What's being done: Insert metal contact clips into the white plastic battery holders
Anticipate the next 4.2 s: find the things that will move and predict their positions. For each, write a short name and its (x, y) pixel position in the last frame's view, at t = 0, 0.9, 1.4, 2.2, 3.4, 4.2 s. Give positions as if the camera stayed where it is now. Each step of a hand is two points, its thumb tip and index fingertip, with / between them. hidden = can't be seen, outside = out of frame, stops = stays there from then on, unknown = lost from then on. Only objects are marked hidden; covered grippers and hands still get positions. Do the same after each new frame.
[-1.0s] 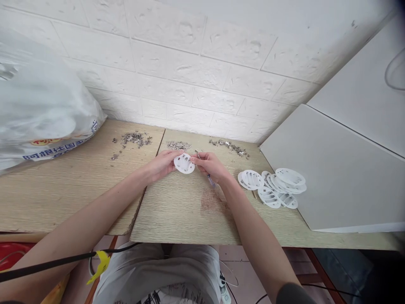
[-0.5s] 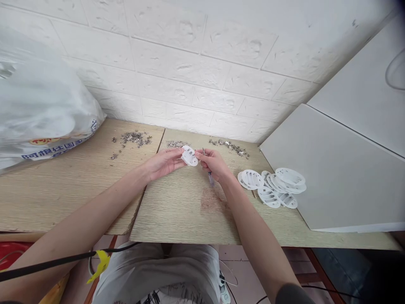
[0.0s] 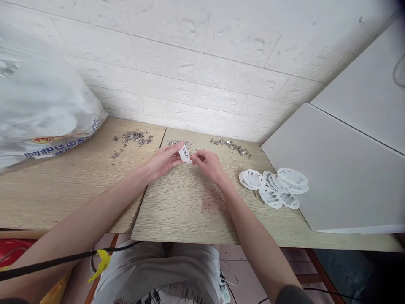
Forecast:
white round battery holder: (184, 154) (186, 162) (187, 157) (185, 163) (191, 155) (188, 158)
small screwdriver: (197, 152) (208, 160) (199, 152) (202, 156) (204, 163) hidden
left hand: (183, 143)/(186, 148) (190, 152)/(190, 154) (188, 147)/(191, 151) (194, 157)/(190, 154) (189, 158)/(187, 158) (190, 157)/(187, 158)

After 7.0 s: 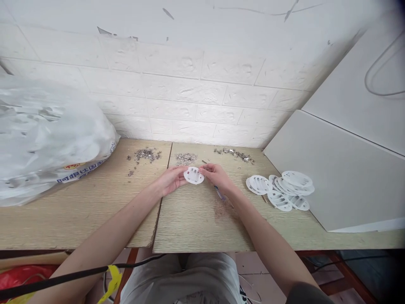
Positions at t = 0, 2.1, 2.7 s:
white round battery holder: (194, 176) (265, 174) (265, 181)
small screwdriver: (218, 192) (290, 195) (303, 199)
right hand: (198, 169)/(199, 172) (274, 174)/(280, 187) (291, 176)/(281, 183)

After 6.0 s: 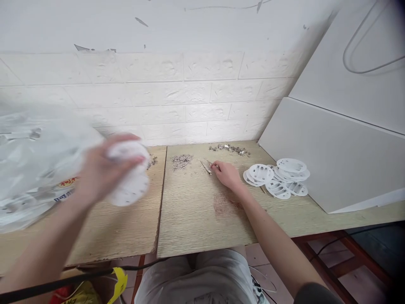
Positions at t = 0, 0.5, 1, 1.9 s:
bunch of white battery holders: (128, 173) (178, 193) (177, 198) (177, 209)
white round battery holder: hidden hidden (183, 184) (189, 189)
left hand: (156, 163)/(151, 151) (191, 184)/(191, 171) (186, 183)/(186, 170) (179, 171)/(174, 157)

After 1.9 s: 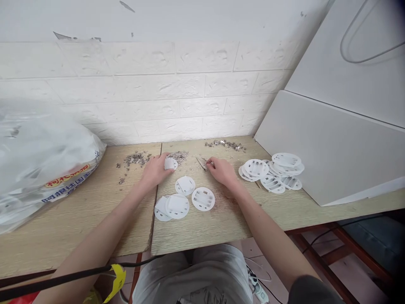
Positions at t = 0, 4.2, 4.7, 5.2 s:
white round battery holder: (170, 165) (161, 186) stops

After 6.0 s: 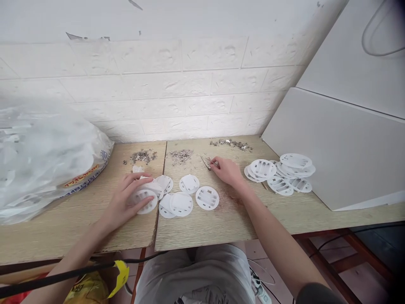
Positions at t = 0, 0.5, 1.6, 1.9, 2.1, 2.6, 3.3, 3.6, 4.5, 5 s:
small screwdriver: (209, 160) (209, 159) (209, 161) (209, 160) (208, 160) (210, 158) (186, 157) (198, 153) (210, 148) (208, 149)
small metal contact clip: hidden hidden hidden hidden (161, 145) (165, 146) (179, 156) (190, 160) (202, 150) (200, 153)
left hand: (150, 195)/(153, 182) (149, 200)/(151, 182) (153, 151)/(152, 154) (155, 153)/(157, 155) (161, 146)/(161, 148) (166, 148)/(167, 147) (185, 158)/(184, 157) (191, 166)/(192, 165) (190, 169)/(198, 159) (198, 188)/(206, 179)
right hand: (213, 165)/(212, 165) (213, 165)/(212, 165) (213, 165)/(212, 165) (213, 165)/(212, 165) (213, 165)/(212, 165) (213, 160)/(210, 162) (180, 160)/(180, 160) (191, 161)/(191, 162) (203, 151)/(204, 153) (200, 154)/(202, 154)

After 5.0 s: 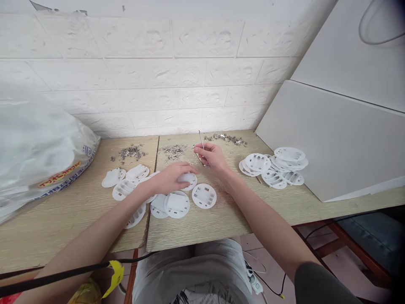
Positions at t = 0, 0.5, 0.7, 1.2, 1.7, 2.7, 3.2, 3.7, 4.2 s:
small screwdriver: (202, 143) (199, 142) (197, 146) (200, 147) (204, 144) (197, 146) (196, 146) (195, 150) (199, 150)
white round battery holder: (187, 180) (184, 155) (185, 155) (183, 154) (184, 156) stops
left hand: (192, 183)/(200, 175) (179, 147)/(185, 147) (180, 147)/(187, 148) (187, 162)/(183, 136) (184, 149)/(188, 154) (185, 150)/(189, 152) (185, 151)/(189, 153) (187, 152)/(190, 155) (184, 151)/(186, 153)

